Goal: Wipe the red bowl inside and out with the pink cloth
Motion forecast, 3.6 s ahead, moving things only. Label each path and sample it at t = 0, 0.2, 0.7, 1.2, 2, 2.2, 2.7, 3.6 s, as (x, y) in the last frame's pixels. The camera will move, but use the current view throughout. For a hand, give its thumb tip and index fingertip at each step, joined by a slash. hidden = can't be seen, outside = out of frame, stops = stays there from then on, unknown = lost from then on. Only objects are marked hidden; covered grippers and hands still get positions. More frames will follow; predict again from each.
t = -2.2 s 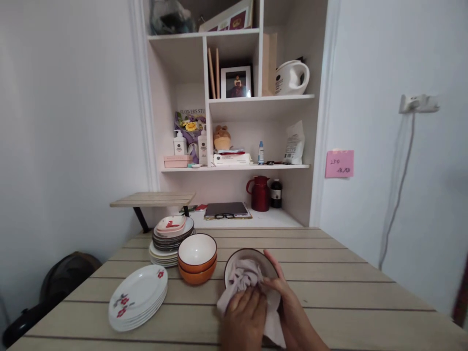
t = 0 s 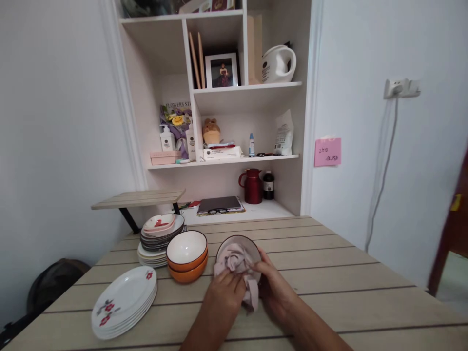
left hand: (241, 284)/(248, 282) (243, 289)/(252, 282) (243, 283)/(251, 282) (241, 291)/(252, 282) (242, 287)/(248, 280) (240, 287)/(250, 280) (249, 288)/(258, 283) (250, 293)/(259, 283)
right hand: (250, 266)/(250, 246) (243, 270)/(243, 249) (254, 261)/(249, 245) (247, 267)/(245, 242) (255, 265)/(252, 238) (247, 271)/(248, 237) (255, 261)/(251, 241) (254, 263)/(247, 244)

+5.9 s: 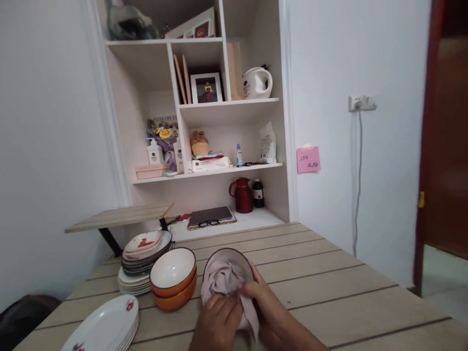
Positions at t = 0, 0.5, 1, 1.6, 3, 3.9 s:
red bowl with white interior: (230, 276) (243, 292) (240, 288) (237, 284) (234, 279) (231, 281)
pink cloth: (227, 283) (240, 292) (235, 290) (231, 288) (240, 290) (237, 288)
left hand: (234, 321)/(246, 307) (241, 313)/(244, 312) (239, 317)/(248, 302) (235, 306)/(240, 299) (246, 319)/(253, 306) (242, 322)/(252, 306)
right hand: (239, 291)/(235, 260) (251, 285)/(241, 265) unknown

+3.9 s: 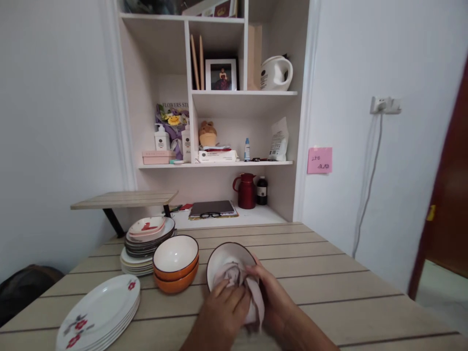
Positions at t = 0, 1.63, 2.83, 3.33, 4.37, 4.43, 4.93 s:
red bowl with white interior: (233, 270) hidden (246, 282) (236, 272) (240, 279) (244, 281) (234, 271)
pink cloth: (238, 278) (239, 280) (243, 285) (244, 281) (250, 296) (249, 297) (240, 284)
left hand: (242, 310)/(252, 296) (244, 306)/(251, 295) (244, 307)/(249, 300) (248, 307)/(254, 301) (248, 321)/(254, 307) (247, 318)/(252, 307) (236, 301)/(248, 297)

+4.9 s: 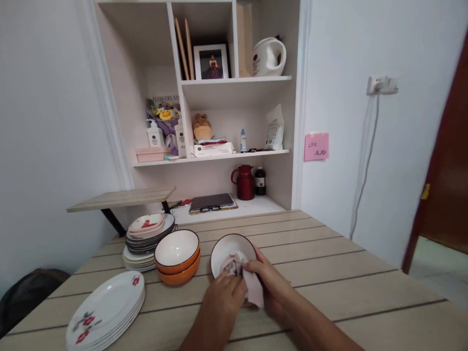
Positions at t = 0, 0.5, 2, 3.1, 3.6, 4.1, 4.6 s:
red bowl with white interior: (235, 260) hidden (231, 259) (229, 263) (245, 270) (234, 264) (237, 262)
left hand: (238, 289)/(249, 284) (235, 307)/(255, 285) (237, 285)/(245, 278) (240, 291)/(250, 281) (245, 288)/(252, 278) (243, 289)/(254, 282) (238, 285)/(248, 278)

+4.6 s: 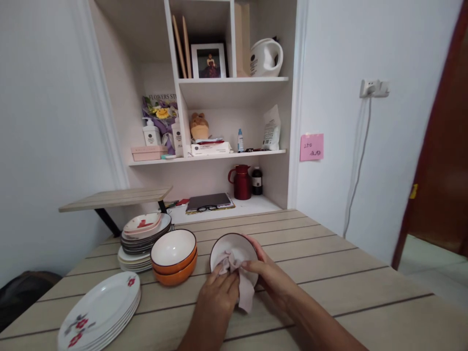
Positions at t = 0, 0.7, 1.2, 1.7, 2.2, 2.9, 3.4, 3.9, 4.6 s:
red bowl with white interior: (234, 261) (225, 263) (236, 266) (228, 264) (237, 263) (234, 259) (230, 257) (243, 266) (239, 265)
pink cloth: (236, 269) (237, 275) (239, 273) (241, 277) (238, 272) (238, 272) (235, 270) (246, 275) (243, 272)
left hand: (235, 284)/(244, 277) (235, 290)/(243, 284) (240, 289)/(248, 282) (241, 292)/(248, 287) (238, 288)/(245, 283) (237, 288)/(245, 282) (233, 290)/(241, 283) (246, 290)/(253, 287) (248, 290)/(250, 285)
right hand: (244, 263)/(242, 234) (234, 266)/(233, 245) (247, 258)/(241, 237) (241, 264)/(236, 242) (248, 261)/(243, 233) (242, 258)/(240, 237) (239, 259)/(237, 235) (254, 263)/(242, 236) (250, 254)/(244, 235)

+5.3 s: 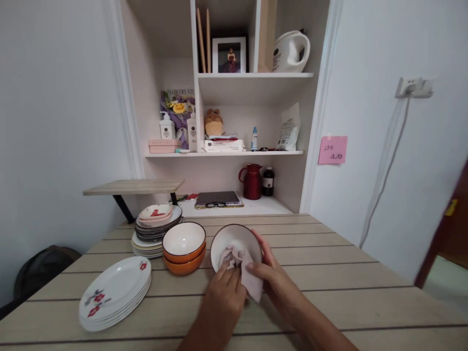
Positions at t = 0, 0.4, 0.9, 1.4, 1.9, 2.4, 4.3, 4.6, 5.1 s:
red bowl with white interior: (237, 253) (246, 259) (245, 258) (251, 261) (252, 264) (248, 264) (255, 267) (243, 258) (250, 264)
pink cloth: (241, 266) (251, 269) (246, 269) (253, 271) (248, 270) (249, 274) (252, 276) (247, 271) (253, 276)
left hand: (238, 282)/(246, 287) (252, 287)/(255, 289) (244, 282)/(250, 283) (256, 287)/(254, 291) (242, 286)/(253, 282) (250, 290)/(258, 282) (255, 287)/(259, 284) (247, 286)/(255, 277) (255, 290)/(261, 285)
right hand: (249, 265)/(253, 232) (257, 255)/(253, 235) (257, 266)/(251, 236) (262, 255)/(255, 236) (261, 255)/(256, 239) (257, 253)/(253, 240) (263, 253)/(255, 240) (252, 264)/(252, 239) (259, 256)/(254, 239)

